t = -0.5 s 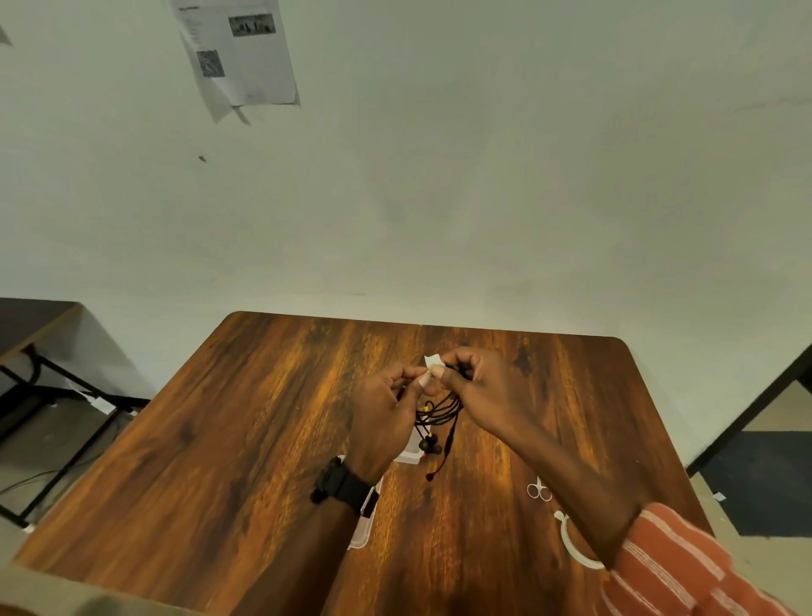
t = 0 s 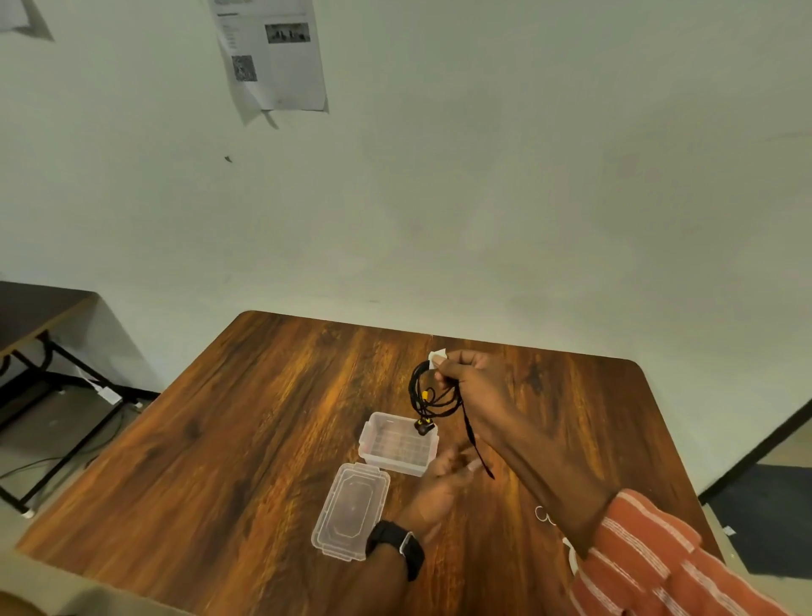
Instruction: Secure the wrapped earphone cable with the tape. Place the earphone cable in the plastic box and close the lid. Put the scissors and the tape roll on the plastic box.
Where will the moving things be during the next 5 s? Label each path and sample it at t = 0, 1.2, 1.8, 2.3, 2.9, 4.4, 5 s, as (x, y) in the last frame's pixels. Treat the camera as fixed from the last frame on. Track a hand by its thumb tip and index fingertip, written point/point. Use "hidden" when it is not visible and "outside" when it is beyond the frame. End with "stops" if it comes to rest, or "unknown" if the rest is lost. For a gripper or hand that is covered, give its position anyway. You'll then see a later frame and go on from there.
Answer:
black coiled earphone cable: (435, 390) (376, 392) (450, 492) stops
clear plastic box: (398, 443) (398, 443) (403, 442) (450, 492) (455, 511) (456, 494) (459, 496)
clear plastic lid: (351, 511) (351, 511) (351, 511) (389, 496) (451, 473) (457, 488) (460, 491)
small silver scissors: (543, 511) (543, 511) (543, 511) (543, 511) (543, 511) (543, 511) (521, 484)
left hand: (484, 470)/(484, 449) (372, 418)/(376, 423) (366, 444)/(364, 430) unknown
right hand: (438, 359)/(435, 372) (399, 422)/(400, 429) (435, 456)/(434, 457) (486, 504)/(483, 509) (492, 498)/(490, 498) (490, 508)/(494, 514) unknown

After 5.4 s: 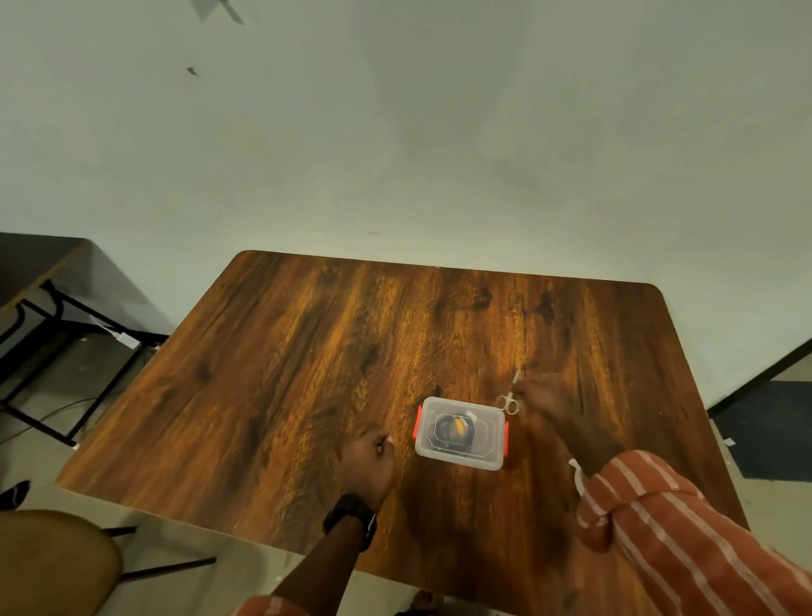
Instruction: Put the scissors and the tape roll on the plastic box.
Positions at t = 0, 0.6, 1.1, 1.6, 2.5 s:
small silver scissors: (511, 394) (426, 437) (440, 451) stops
white tape roll: (591, 484) (591, 484) (601, 487) (481, 430) (491, 400)
left hand: (387, 438)/(393, 436) (421, 425)/(429, 430) (413, 434)/(422, 438) (418, 437)/(425, 432) (432, 420)/(441, 417)
right hand: (517, 378)/(520, 388) (462, 406)/(464, 407) (575, 498)/(601, 475) (463, 440)/(466, 430) (507, 429)/(528, 412)

